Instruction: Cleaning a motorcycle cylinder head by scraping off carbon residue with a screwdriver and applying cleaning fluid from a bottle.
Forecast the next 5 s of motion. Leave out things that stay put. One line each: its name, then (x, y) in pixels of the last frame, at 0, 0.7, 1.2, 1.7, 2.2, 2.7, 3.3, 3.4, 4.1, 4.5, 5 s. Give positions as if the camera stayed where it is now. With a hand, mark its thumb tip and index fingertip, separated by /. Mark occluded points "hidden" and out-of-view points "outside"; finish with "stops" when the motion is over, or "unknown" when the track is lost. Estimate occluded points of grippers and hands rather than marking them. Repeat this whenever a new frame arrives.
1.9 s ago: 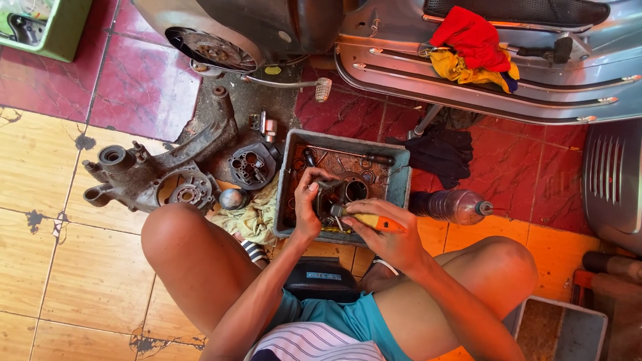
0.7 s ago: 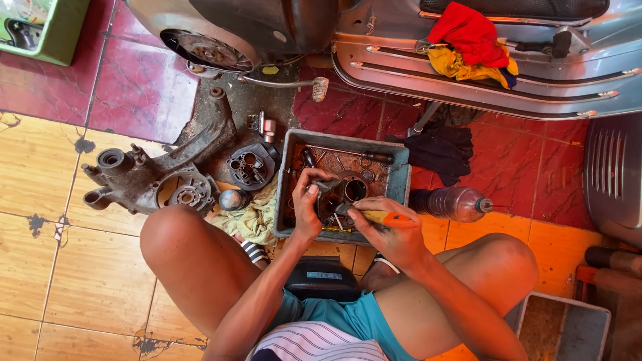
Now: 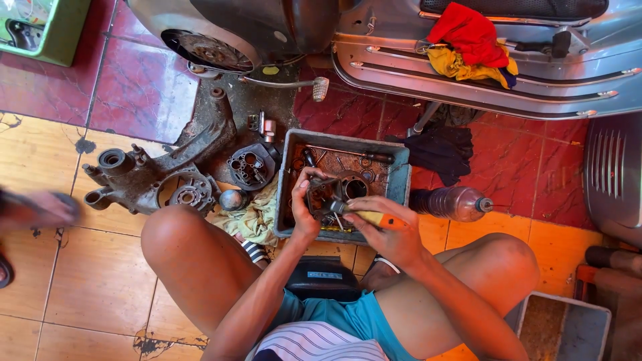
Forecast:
small grimy metal engine part: (324, 199) (335, 202) (337, 204) (338, 204) (337, 201) (336, 199) (334, 197) (333, 199) (322, 192) (327, 196) (339, 207)
brush with yellow and orange handle: (369, 217) (362, 241) (370, 226) (375, 228) (368, 242) (366, 243) (373, 238) (369, 237) (386, 224) (393, 223) (388, 227)
left hand: (303, 180)/(320, 178) (317, 181)/(334, 184) (323, 184)/(341, 184) (320, 183)/(337, 184) (319, 182)/(337, 184) (319, 179)/(335, 181) (316, 177)/(330, 178) (315, 176)/(328, 178) (304, 173)/(314, 172) (308, 173)/(319, 175) (324, 184)/(339, 186)
right hand: (347, 214)/(349, 209) (338, 231)/(335, 227) (342, 218)/(344, 213) (345, 221)/(348, 218) (344, 235)/(344, 232) (344, 235)/(345, 235) (349, 232)/(347, 231) (348, 234)/(346, 234) (359, 219)/(359, 217) (364, 211)/(366, 215) (357, 215)/(359, 217)

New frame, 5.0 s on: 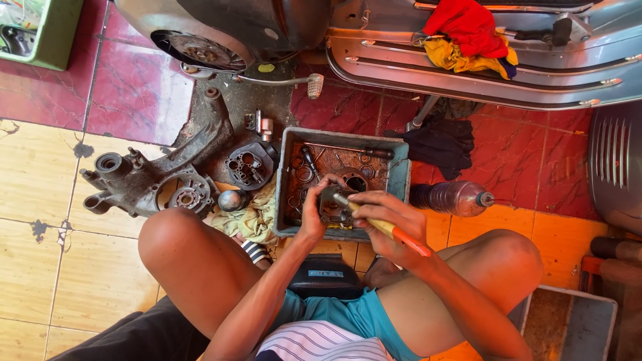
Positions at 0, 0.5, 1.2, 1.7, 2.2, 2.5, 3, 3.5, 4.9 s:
small grimy metal engine part: (336, 206) (336, 202) (335, 198) (326, 198) (323, 198) (322, 196) (320, 195) (319, 196) (324, 200)
brush with yellow and orange handle: (382, 226) (387, 219) (395, 204) (401, 196) (386, 209) (391, 210) (386, 219) (386, 220) (360, 232)
left hand: (321, 183)/(336, 184) (324, 182)/(340, 185) (318, 183)/(335, 183) (312, 178)/(328, 180) (306, 178)/(324, 179) (304, 176)/(321, 177) (299, 175)/(315, 175) (299, 176)/(316, 175) (305, 180)/(320, 180)
right hand: (351, 215)/(354, 217) (355, 211)/(354, 210) (364, 200)/(364, 198) (375, 190)/(375, 190) (357, 205)/(358, 203) (367, 203)/(371, 205) (360, 213)/(358, 214) (361, 213)/(357, 213) (340, 227)/(335, 221)

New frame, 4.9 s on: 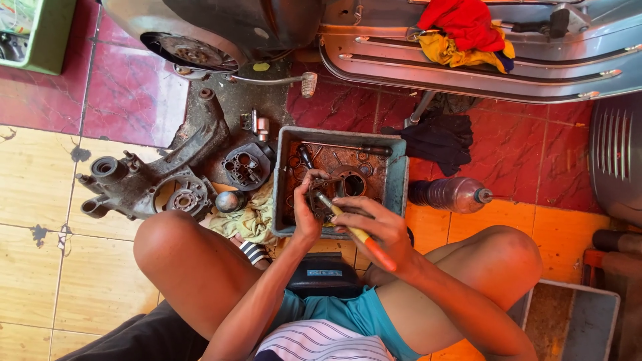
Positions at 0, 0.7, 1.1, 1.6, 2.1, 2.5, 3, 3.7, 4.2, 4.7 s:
right hand: (336, 226)/(331, 220) (337, 225)/(330, 221) (338, 218)/(327, 219) (333, 227)/(326, 228) (335, 224)/(329, 217) (346, 222)/(334, 217) (358, 216)/(340, 209) (340, 230)/(329, 230) (342, 226)/(332, 224) (345, 226)/(329, 230)

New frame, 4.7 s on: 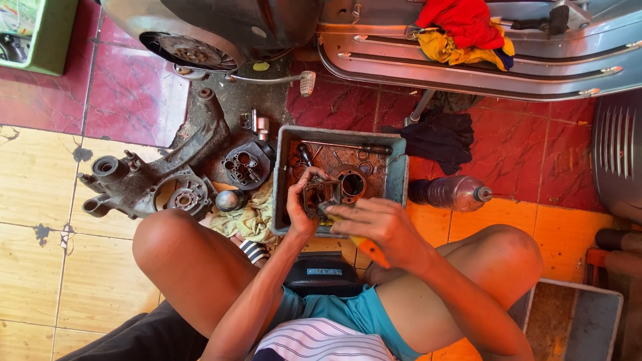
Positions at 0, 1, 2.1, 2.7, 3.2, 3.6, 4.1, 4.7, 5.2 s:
brush with yellow and orange handle: (357, 238) (341, 250) hidden hidden (302, 241) (316, 237) hidden (275, 259) hidden
right hand: (344, 223)/(328, 228) (337, 232)/(326, 236) (342, 218)/(329, 218) (348, 210)/(344, 212) (337, 226)/(329, 226) (335, 225)/(322, 226) (341, 207)/(338, 207) (337, 224)/(327, 225) (341, 220)/(331, 219)

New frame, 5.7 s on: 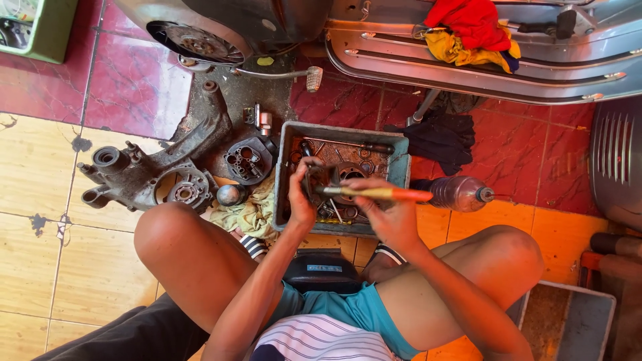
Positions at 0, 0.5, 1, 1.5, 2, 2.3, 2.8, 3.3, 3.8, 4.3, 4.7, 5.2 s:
small grimy metal engine part: (320, 183) (298, 166) (309, 190) (315, 190) (312, 193) (315, 194) (327, 188) (315, 172) stops
brush with yellow and orange handle: (373, 193) (376, 170) (333, 198) (331, 192) (330, 202) stops
plastic bottle of dark fluid: (454, 193) (454, 193) (454, 193) (454, 193) (454, 193) (459, 188) (470, 185) (441, 192) (393, 212) (398, 212) (407, 217) (414, 219)
left hand: (304, 165)/(320, 163) (279, 156)/(288, 151) (293, 173)/(302, 178) (304, 174)/(305, 178) (301, 176)/(301, 182) (305, 177)/(305, 183) (319, 175)/(323, 175) (302, 159)/(310, 156) (300, 157)/(308, 158) (301, 159)/(308, 158) (303, 160)/(308, 158) (306, 162)/(312, 160)
right hand: (354, 195)/(349, 189) (374, 164)/(369, 162) (334, 207)/(339, 193) (330, 205)/(333, 195) (419, 188)/(468, 208) (429, 178)/(473, 180) (440, 172)/(483, 175) (389, 196)/(432, 151) (379, 224)/(379, 180) (386, 224)/(383, 182) (392, 225)/(388, 186) (394, 226)/(392, 185)

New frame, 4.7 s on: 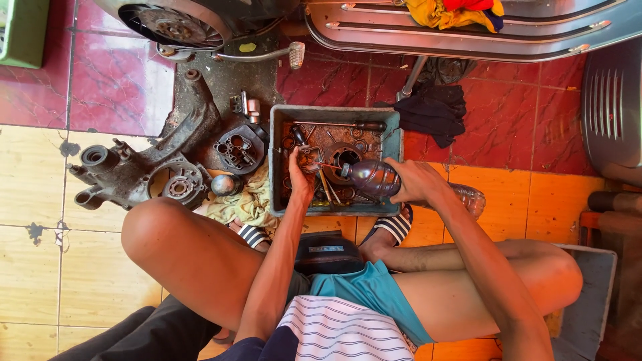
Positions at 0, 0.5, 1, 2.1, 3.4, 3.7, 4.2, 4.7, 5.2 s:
small grimy metal engine part: (310, 159) (313, 160) (312, 161) (313, 162) (329, 154) (334, 152) (317, 150) (330, 144) (332, 135)
plastic bottle of dark fluid: (406, 188) (414, 188) (417, 188) (416, 190) (393, 179) (399, 168) (429, 124) (399, 103) (361, 108)
left hand: (297, 148)/(302, 146) (301, 150)/(306, 147) (301, 149)/(307, 148) (300, 149)/(308, 149) (317, 142)/(324, 139) (323, 139)/(327, 137) (304, 139)/(309, 138) (316, 131)/(322, 133) (317, 125)/(324, 127)
right hand: (393, 202)/(385, 164) (395, 202)/(389, 162) (397, 202)/(391, 161) (398, 204)/(392, 164) (388, 201)/(384, 155) (391, 192)/(410, 138) (403, 133)/(457, 113) (378, 103)/(432, 92) (338, 113)/(382, 94)

